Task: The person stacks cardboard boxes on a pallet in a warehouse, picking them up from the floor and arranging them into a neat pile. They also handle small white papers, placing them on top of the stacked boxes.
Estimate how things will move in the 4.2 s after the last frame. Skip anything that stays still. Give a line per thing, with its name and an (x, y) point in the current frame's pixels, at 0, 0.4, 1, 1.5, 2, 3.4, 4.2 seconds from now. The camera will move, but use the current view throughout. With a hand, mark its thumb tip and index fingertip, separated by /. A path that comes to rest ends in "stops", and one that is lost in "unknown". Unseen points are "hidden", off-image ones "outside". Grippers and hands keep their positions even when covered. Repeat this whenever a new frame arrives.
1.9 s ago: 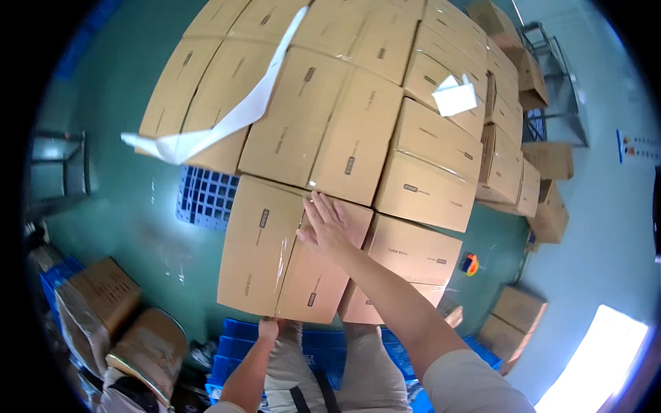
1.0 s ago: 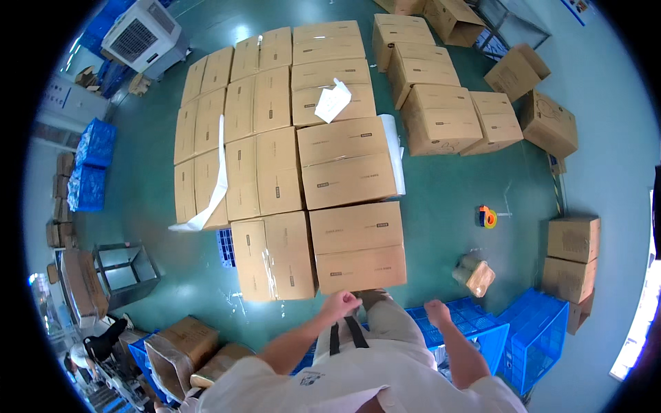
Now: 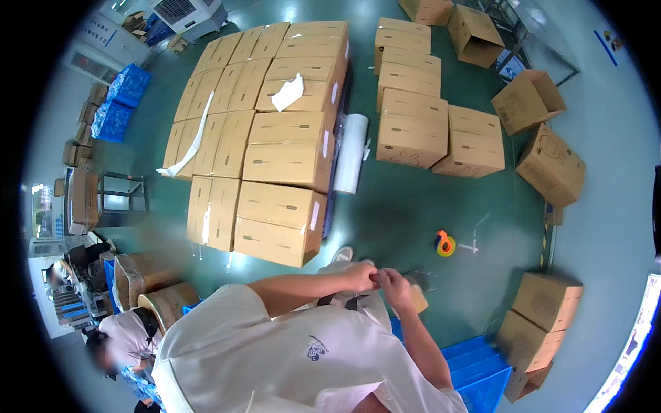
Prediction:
taped brown cardboard box: (413, 127) (413, 127) (413, 127) (410, 134) (410, 159) (406, 171) (327, 261)
left hand: (378, 285)/(372, 282) (388, 218)/(383, 223) (377, 159)/(363, 162) (398, 163)/(383, 165) (367, 191)/(374, 198) (361, 193)/(360, 207) (285, 332)/(304, 330)
right hand: (383, 273)/(382, 272) (430, 227)/(432, 231) (464, 138)/(467, 136) (425, 112)/(434, 102) (432, 127)/(438, 133) (439, 129)/(434, 138) (324, 161)/(329, 172)

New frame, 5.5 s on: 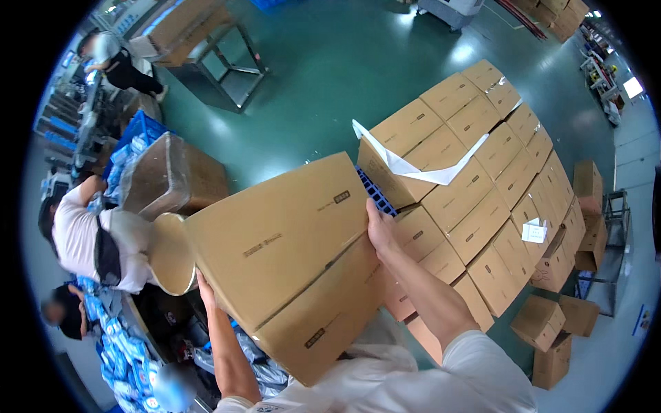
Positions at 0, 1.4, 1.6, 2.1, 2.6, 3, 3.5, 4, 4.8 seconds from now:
taped brown cardboard box: (289, 263) (351, 204) (351, 210) (358, 201) stops
folded stack of white labels: (534, 231) (534, 231) (534, 231) (534, 231) (536, 230) (535, 230) (512, 253) (495, 289) (332, 350)
left hand: (202, 268)/(217, 259) (299, 224)/(311, 231) (306, 223)/(318, 225) (356, 266)/(356, 253) (418, 265)/(419, 245) (420, 265)/(421, 245) (423, 263)/(423, 244) (464, 311)/(466, 300) (318, 309)/(360, 331)
right hand: (373, 201)/(365, 213) (392, 186)/(407, 175) (408, 229)/(422, 220) (513, 268)/(508, 272) (537, 235)/(531, 234) (535, 230)/(530, 233) (513, 269)/(507, 259) (492, 305)/(478, 293) (334, 360)/(325, 352)

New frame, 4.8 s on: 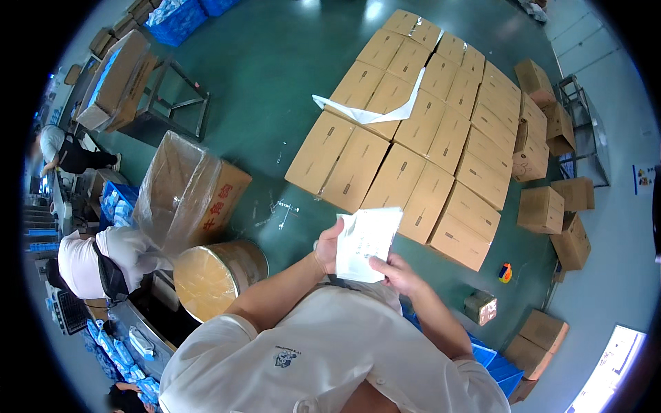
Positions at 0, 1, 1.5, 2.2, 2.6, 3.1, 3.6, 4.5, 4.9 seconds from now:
folded stack of white labels: (366, 245) (327, 255) (327, 261) (335, 243) (328, 217) (277, 195) (241, 143) (235, 178) (250, 188)
single white label: hidden hidden hidden hidden hidden (308, 214) (337, 275) (380, 225) hidden
left hand: (341, 217)/(379, 225) (339, 229)/(346, 232) (339, 239)/(342, 236) (340, 230)/(341, 229) (336, 204)/(340, 211) (293, 186)/(298, 196) (256, 124)/(257, 132) (258, 171)/(255, 174) (270, 172)/(266, 180)
right hand: (372, 258)/(363, 263) (348, 278)/(349, 260) (349, 269)/(355, 263) (366, 258)/(366, 250) (369, 234)/(367, 223) (317, 222)/(337, 213) (335, 287)/(338, 285) (361, 223)/(366, 221) (351, 214)/(355, 214)

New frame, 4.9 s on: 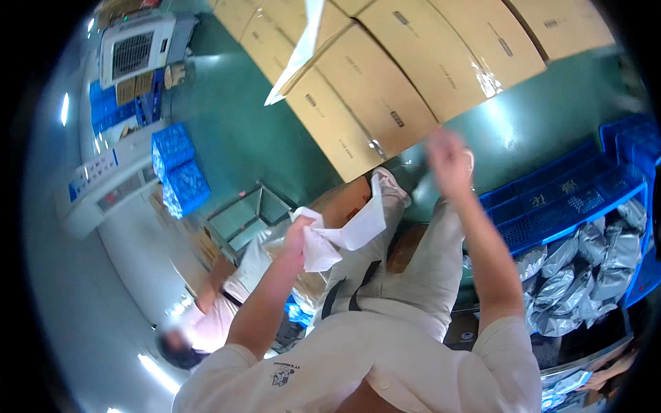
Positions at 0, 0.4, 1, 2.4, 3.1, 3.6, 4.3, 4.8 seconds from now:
folded stack of white labels: (320, 244) (285, 269) (260, 279) (229, 287) (245, 289) (240, 261) (190, 191) (164, 179)
left hand: (311, 217)/(322, 220) (290, 250)/(302, 248) (262, 274)/(277, 265) (236, 280)/(250, 266) (252, 291)/(264, 273) (244, 257)/(259, 219) (192, 193)/(212, 165) (168, 180)/(184, 166)
right hand: (428, 146)/(433, 136) (308, 263)/(315, 259) (263, 266)/(260, 247) (218, 292)/(202, 282) (246, 293)/(240, 288) (238, 263)/(235, 256) (193, 197)/(188, 189) (164, 186)/(159, 176)

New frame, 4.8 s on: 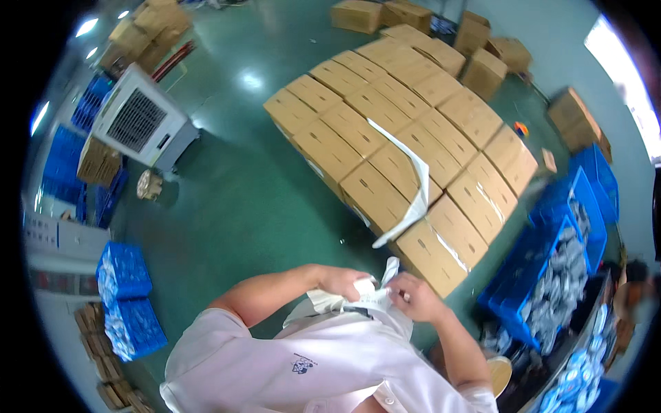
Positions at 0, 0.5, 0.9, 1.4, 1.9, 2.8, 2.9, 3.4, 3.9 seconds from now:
folded stack of white labels: (341, 296) (275, 254) (264, 255) (258, 259) (259, 278) (230, 267) (230, 267) (238, 242) (238, 229)
single white label: (376, 298) (410, 330) (402, 300) hidden hidden hidden hidden hidden hidden
left hand: (351, 297)/(372, 282) (286, 256)/(287, 256) (275, 250)/(274, 253) (266, 254)/(264, 257) (274, 276)/(266, 262) (233, 255)/(229, 258) (235, 257)/(232, 261) (239, 233)/(241, 240) (239, 221)/(242, 229)
right hand: (393, 290)/(391, 277) (418, 342)/(421, 336) (396, 302)/(406, 303) (393, 267)/(397, 266) (394, 307)/(393, 311) (306, 119)/(314, 119) (307, 123)/(314, 120) (319, 126)/(316, 121) (315, 125)/(314, 121)

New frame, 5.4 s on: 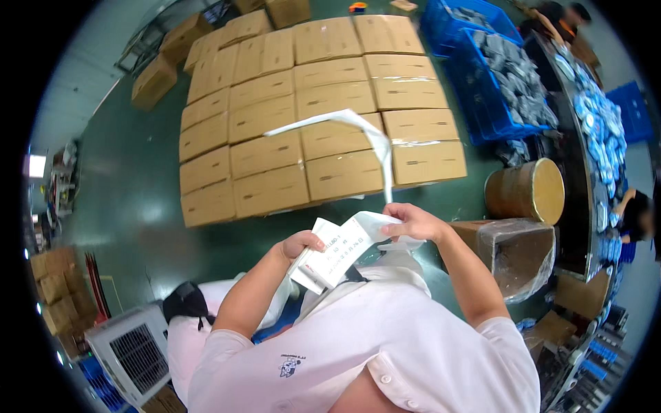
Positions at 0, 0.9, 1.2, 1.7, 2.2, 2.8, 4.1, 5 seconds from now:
folded stack of white labels: (328, 254) (463, 203) (429, 175) (370, 195) (409, 186) (460, 213) (440, 246) (306, 308)
short white backing paper strip: hidden (495, 193) (471, 186) (375, 150) (443, 157) (391, 130) (384, 115) hidden
left hand: (320, 248)/(340, 248) (466, 207)/(477, 198) (430, 180)/(445, 159) (370, 195)/(372, 176) (410, 183)/(403, 173) (454, 212)/(450, 207) (439, 245)/(432, 236) (280, 320)/(295, 313)
right hand: (381, 231)/(386, 229) (491, 178)/(486, 184) (466, 160)/(462, 165) (368, 110)/(367, 123) (421, 161)/(421, 150) (391, 110)/(391, 111) (384, 121)/(382, 120) (314, 318)/(295, 309)

